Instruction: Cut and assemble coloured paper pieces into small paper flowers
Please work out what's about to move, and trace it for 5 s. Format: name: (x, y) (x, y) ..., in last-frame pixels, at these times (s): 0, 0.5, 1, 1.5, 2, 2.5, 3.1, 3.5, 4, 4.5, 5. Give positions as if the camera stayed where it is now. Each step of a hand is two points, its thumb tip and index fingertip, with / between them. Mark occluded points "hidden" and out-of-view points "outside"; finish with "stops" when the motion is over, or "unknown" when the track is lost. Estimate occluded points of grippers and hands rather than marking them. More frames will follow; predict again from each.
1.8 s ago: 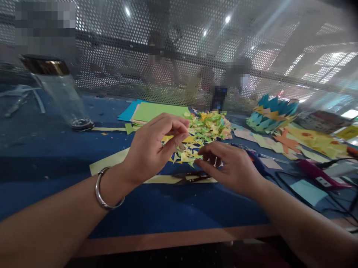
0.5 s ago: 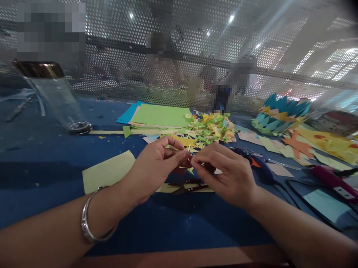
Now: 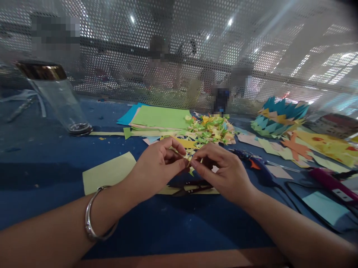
thin pale yellow-green paper strip: (182, 156) (186, 158) (187, 158) (187, 159) (187, 159) (187, 162) (189, 162) (190, 163) (191, 162) (194, 160) (195, 162)
left hand: (191, 161)/(185, 156) (193, 163)/(187, 156) (194, 164)/(187, 156) (196, 165)/(189, 157) (195, 163)/(190, 156) (197, 168)/(188, 155) (197, 166)/(188, 156) (196, 166)/(188, 156) (199, 168)/(190, 159) (199, 164)/(189, 155) (203, 171)/(195, 163)
right hand: (194, 162)/(195, 166) (191, 162)/(193, 163) (190, 164)/(197, 163) (190, 166)/(197, 162) (191, 166)/(198, 159) (192, 166)/(198, 156) (193, 162)/(198, 156) (192, 161)/(198, 154) (193, 163)/(199, 153) (203, 151)/(203, 150) (203, 165)/(200, 159)

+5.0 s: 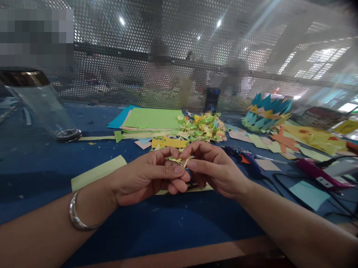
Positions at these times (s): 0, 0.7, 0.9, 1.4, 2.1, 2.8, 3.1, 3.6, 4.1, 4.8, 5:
thin pale yellow-green paper strip: (181, 162) (183, 161) (182, 163) (183, 158) (180, 161) (149, 138) (155, 137) (146, 120) (152, 130) (149, 130) (155, 134)
thin blue quilling tool: hidden hidden hidden hidden hidden hidden hidden hidden hidden (227, 155) (219, 153)
dark red thread snips: (190, 187) (190, 187) (190, 187) (190, 187) (190, 187) (190, 187) (190, 187) (190, 187) (182, 187) (189, 191) (189, 191)
long pale yellow paper strip: (168, 191) (168, 191) (168, 191) (168, 191) (168, 191) (168, 191) (168, 191) (168, 191) (166, 190) (184, 189) (184, 189)
left hand: (188, 170)/(182, 162) (186, 166)/(181, 171) (186, 169)/(183, 175) (185, 165)/(183, 172) (183, 165)/(178, 147) (153, 133)/(149, 130) (158, 136)/(156, 135) (149, 115)/(146, 113) (155, 130)/(155, 129) (152, 127)/(150, 127) (157, 132)/(156, 131)
right hand: (188, 163)/(186, 158) (185, 160)/(186, 160) (184, 161)/(185, 160) (186, 157)/(188, 158) (181, 161)/(184, 162) (193, 157)/(194, 159) (212, 173)/(210, 174) (216, 180)/(212, 182) (190, 175)/(188, 176) (206, 157)/(206, 161) (200, 156)/(200, 159)

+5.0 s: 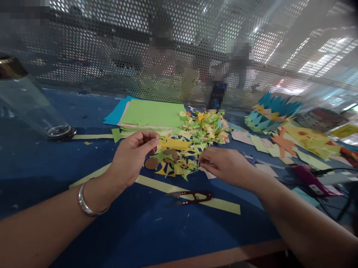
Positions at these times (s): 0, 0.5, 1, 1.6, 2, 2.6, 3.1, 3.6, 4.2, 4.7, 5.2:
thin pale yellow-green paper strip: (159, 141) (163, 148) (171, 156) (177, 167) (180, 163) (178, 178) (178, 175) (178, 166) (183, 167) stops
thin blue quilling tool: (224, 162) (224, 158) (215, 161) (204, 168) (204, 171) (204, 175) (204, 173) (206, 156) (209, 159) (211, 160) (212, 163)
left hand: (162, 139)/(160, 137) (166, 144)/(164, 145) (177, 153)/(173, 154) (181, 161)/(180, 160) (183, 159)/(179, 169) (184, 173)/(187, 162) (184, 172)/(182, 169) (183, 164)/(177, 156) (189, 173)/(181, 162) (185, 165)/(181, 163) (188, 173)/(186, 158)
right hand: (204, 163)/(204, 165) (206, 159)/(208, 162) (203, 161)/(203, 164) (200, 167)/(199, 169) (202, 172)/(199, 174) (203, 176)/(201, 178) (205, 174)/(201, 175) (199, 166)/(200, 176) (202, 154)/(201, 170) (204, 157)/(201, 171) (204, 161)/(203, 172)

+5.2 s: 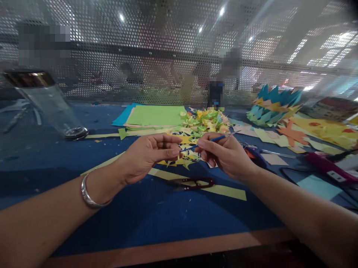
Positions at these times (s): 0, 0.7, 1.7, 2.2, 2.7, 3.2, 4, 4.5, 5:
thin pale yellow-green paper strip: (179, 151) (176, 152) (172, 150) (170, 147) (167, 145) (168, 148) (175, 155) (182, 153) (181, 158)
thin blue quilling tool: (206, 143) (203, 145) (204, 142) (213, 139) (221, 135) (221, 138) (211, 149) hidden hidden
left hand: (182, 152)/(182, 142) (182, 157)/(182, 141) (175, 151)/(177, 141) (175, 149)/(174, 137) (171, 146)/(169, 135) (173, 148)/(173, 137) (180, 155)/(181, 143) (186, 160)/(185, 143) (187, 164)/(187, 146)
right hand: (197, 141)/(198, 153) (196, 145)/(197, 154) (200, 140)/(199, 149) (201, 137)/(202, 148) (208, 139)/(215, 149) (213, 142)/(228, 146) (193, 148)/(201, 154) (188, 158)/(183, 155) (188, 161)/(183, 161)

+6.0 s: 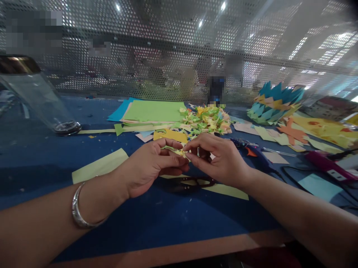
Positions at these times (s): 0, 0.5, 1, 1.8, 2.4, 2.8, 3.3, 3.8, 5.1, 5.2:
thin pale yellow-green paper strip: (179, 153) (180, 153) (183, 152) (184, 150) (185, 153) (192, 152) (187, 166) (189, 169) (194, 153) (192, 152)
left hand: (190, 159)/(184, 148) (190, 160)/(184, 147) (190, 158)/(184, 147) (186, 154)/(181, 146) (189, 159)/(186, 155) (170, 138)/(170, 138) (171, 147)/(169, 138) (171, 145)/(169, 139) (176, 152)/(176, 150) (181, 149)/(180, 145)
right hand: (190, 156)/(185, 154) (191, 158)/(186, 155) (191, 156)/(189, 159) (190, 153)/(187, 152) (190, 157)/(187, 157) (194, 155)/(193, 155) (194, 170)/(191, 171) (196, 171)/(193, 173) (197, 154)/(197, 156) (195, 152)/(196, 155)

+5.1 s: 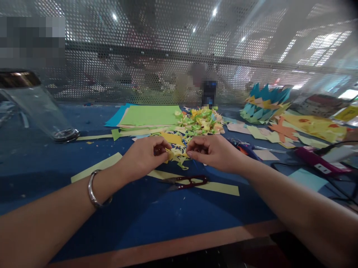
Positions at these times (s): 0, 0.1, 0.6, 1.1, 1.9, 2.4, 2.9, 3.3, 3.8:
thin pale yellow-green paper strip: (186, 154) (184, 153) (177, 154) hidden hidden hidden hidden hidden hidden
small yellow paper flower piece: (171, 154) (169, 152) (174, 151) (177, 151) (183, 154) (183, 156) (180, 155) (177, 156) (177, 172)
left hand: (170, 154)/(170, 152) (173, 151)/(173, 148) (176, 150)/(175, 147) (174, 151)/(174, 147) (182, 158)/(182, 151) (180, 161)/(181, 149) (179, 159)/(180, 148) (176, 154)/(177, 142) (178, 164)/(180, 154)
right hand: (189, 155)/(189, 156) (187, 153)/(188, 155) (177, 158)/(180, 157) (180, 156)/(180, 156) (186, 156)/(185, 158) (187, 157)/(185, 159) (187, 158)/(183, 159) (186, 161)/(181, 160) (184, 173)/(174, 167)

